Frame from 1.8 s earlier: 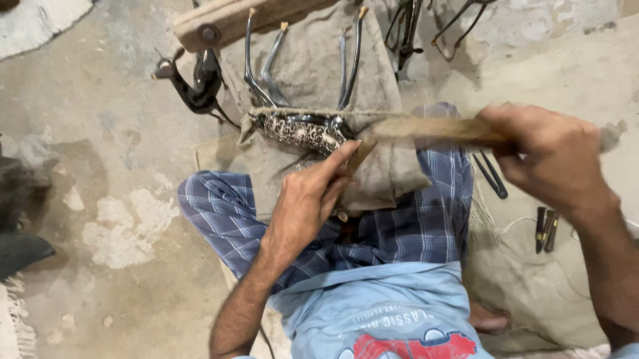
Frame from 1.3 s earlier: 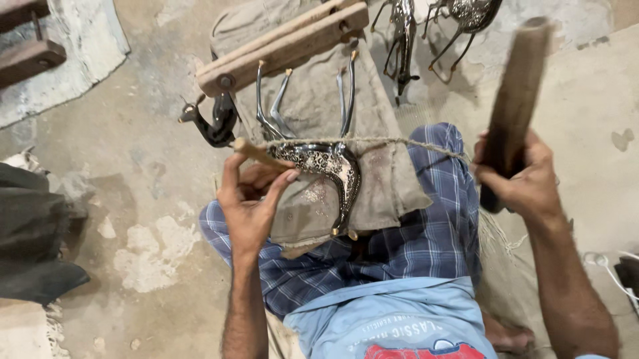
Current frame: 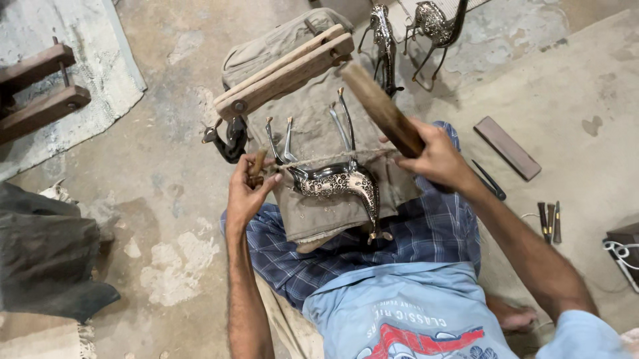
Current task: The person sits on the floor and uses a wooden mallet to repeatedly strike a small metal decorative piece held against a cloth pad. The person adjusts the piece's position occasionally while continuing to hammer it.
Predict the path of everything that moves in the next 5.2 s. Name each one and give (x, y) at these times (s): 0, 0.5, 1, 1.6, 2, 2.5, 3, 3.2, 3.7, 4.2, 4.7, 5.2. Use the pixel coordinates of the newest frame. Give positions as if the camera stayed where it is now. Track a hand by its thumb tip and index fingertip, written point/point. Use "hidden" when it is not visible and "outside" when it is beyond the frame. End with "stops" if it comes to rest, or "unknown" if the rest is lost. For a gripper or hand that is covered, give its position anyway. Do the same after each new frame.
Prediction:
wooden mallet stick: (391, 120) (389, 99) (455, 180) (464, 186) (449, 209) (452, 207) (464, 212) (453, 217) (462, 216) (464, 214) (447, 220) (470, 215)
small wooden-handled chisel: (258, 167) (238, 156) (350, 144) (409, 176) (399, 173) (407, 192) (407, 193) (404, 195) (405, 192) stops
left hand: (277, 175)/(264, 163) (258, 153)/(249, 152) (354, 157)/(351, 141) (388, 197)/(408, 168) (387, 200)/(404, 165) (383, 204)/(408, 185) (382, 204)/(408, 185) (380, 203)/(407, 186) (380, 201)/(407, 185) (379, 200)/(404, 184) stops
right hand: (394, 160)/(386, 123) (392, 128)/(395, 104) (426, 206)/(433, 196) (431, 218)/(437, 210) (430, 235)/(439, 223) (425, 234)/(437, 225) (439, 231)/(453, 224) (446, 236)/(458, 221) (450, 239)/(460, 226) (449, 240)/(455, 229) (447, 248)/(453, 227) (451, 240)/(458, 223)

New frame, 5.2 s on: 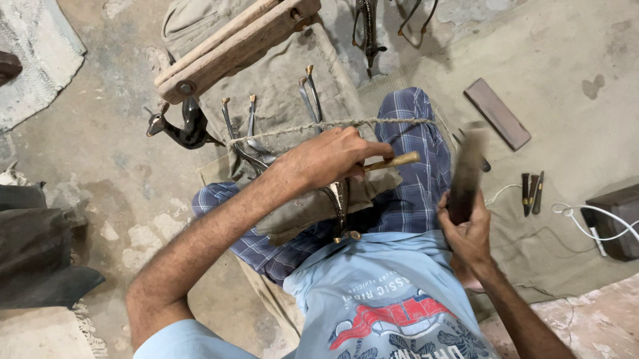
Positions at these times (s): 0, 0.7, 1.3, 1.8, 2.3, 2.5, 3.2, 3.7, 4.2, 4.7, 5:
wooden mallet stick: (466, 179) (472, 177) (460, 183) (458, 173) (489, 150) (477, 162) (484, 150) (469, 167) (456, 163) (458, 160) (478, 145)
small wooden-handled chisel: (391, 163) (389, 163) (387, 159) (380, 155) (377, 150) (377, 150) (376, 149) (375, 151) (373, 150) (369, 148) (365, 145)
left hand: (364, 176)/(391, 154) (364, 177)/(394, 154) (362, 176)/(388, 150) (358, 173)/(382, 142) (353, 171)/(378, 140) (353, 169)/(376, 136) (352, 170)/(375, 139) (351, 169)/(375, 138) (350, 170)/(373, 137) (347, 167)/(367, 136) (343, 162)/(364, 130)
right hand: (443, 207)/(452, 189) (444, 207)/(452, 192) (451, 208)/(461, 190) (461, 201)/(473, 175) (471, 186)/(495, 153) (479, 190)/(492, 144) (469, 186)/(498, 144) (468, 194)/(477, 154) (469, 193)/(475, 152) (472, 189)/(481, 150) (467, 182)/(493, 140)

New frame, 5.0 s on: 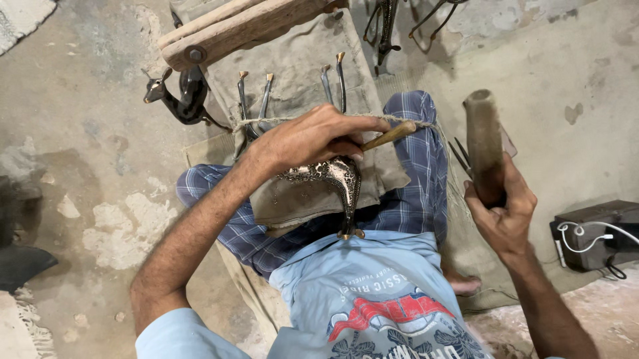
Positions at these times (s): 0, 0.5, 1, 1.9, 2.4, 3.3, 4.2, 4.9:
wooden mallet stick: (485, 150) (493, 125) (505, 122) (485, 121) (484, 109) (445, 28) (464, 48) (462, 63)
small wooden-handled chisel: (387, 138) (380, 131) (375, 123) (363, 112) (320, 95) (323, 94) (326, 104) (330, 104)
left hand: (361, 152)/(388, 122) (354, 150)/(379, 119) (355, 147)/(374, 114) (350, 141)/(362, 103) (333, 122)/(325, 84) (335, 126)/(317, 85) (336, 130)/(319, 90) (336, 134)/(323, 91)
right hand: (469, 184)/(502, 146) (480, 172)/(513, 123) (499, 150)/(521, 106) (498, 144)/(492, 105) (493, 127)/(491, 84) (457, 51)/outside (474, 67)/(430, 25) (476, 86)/(440, 38)

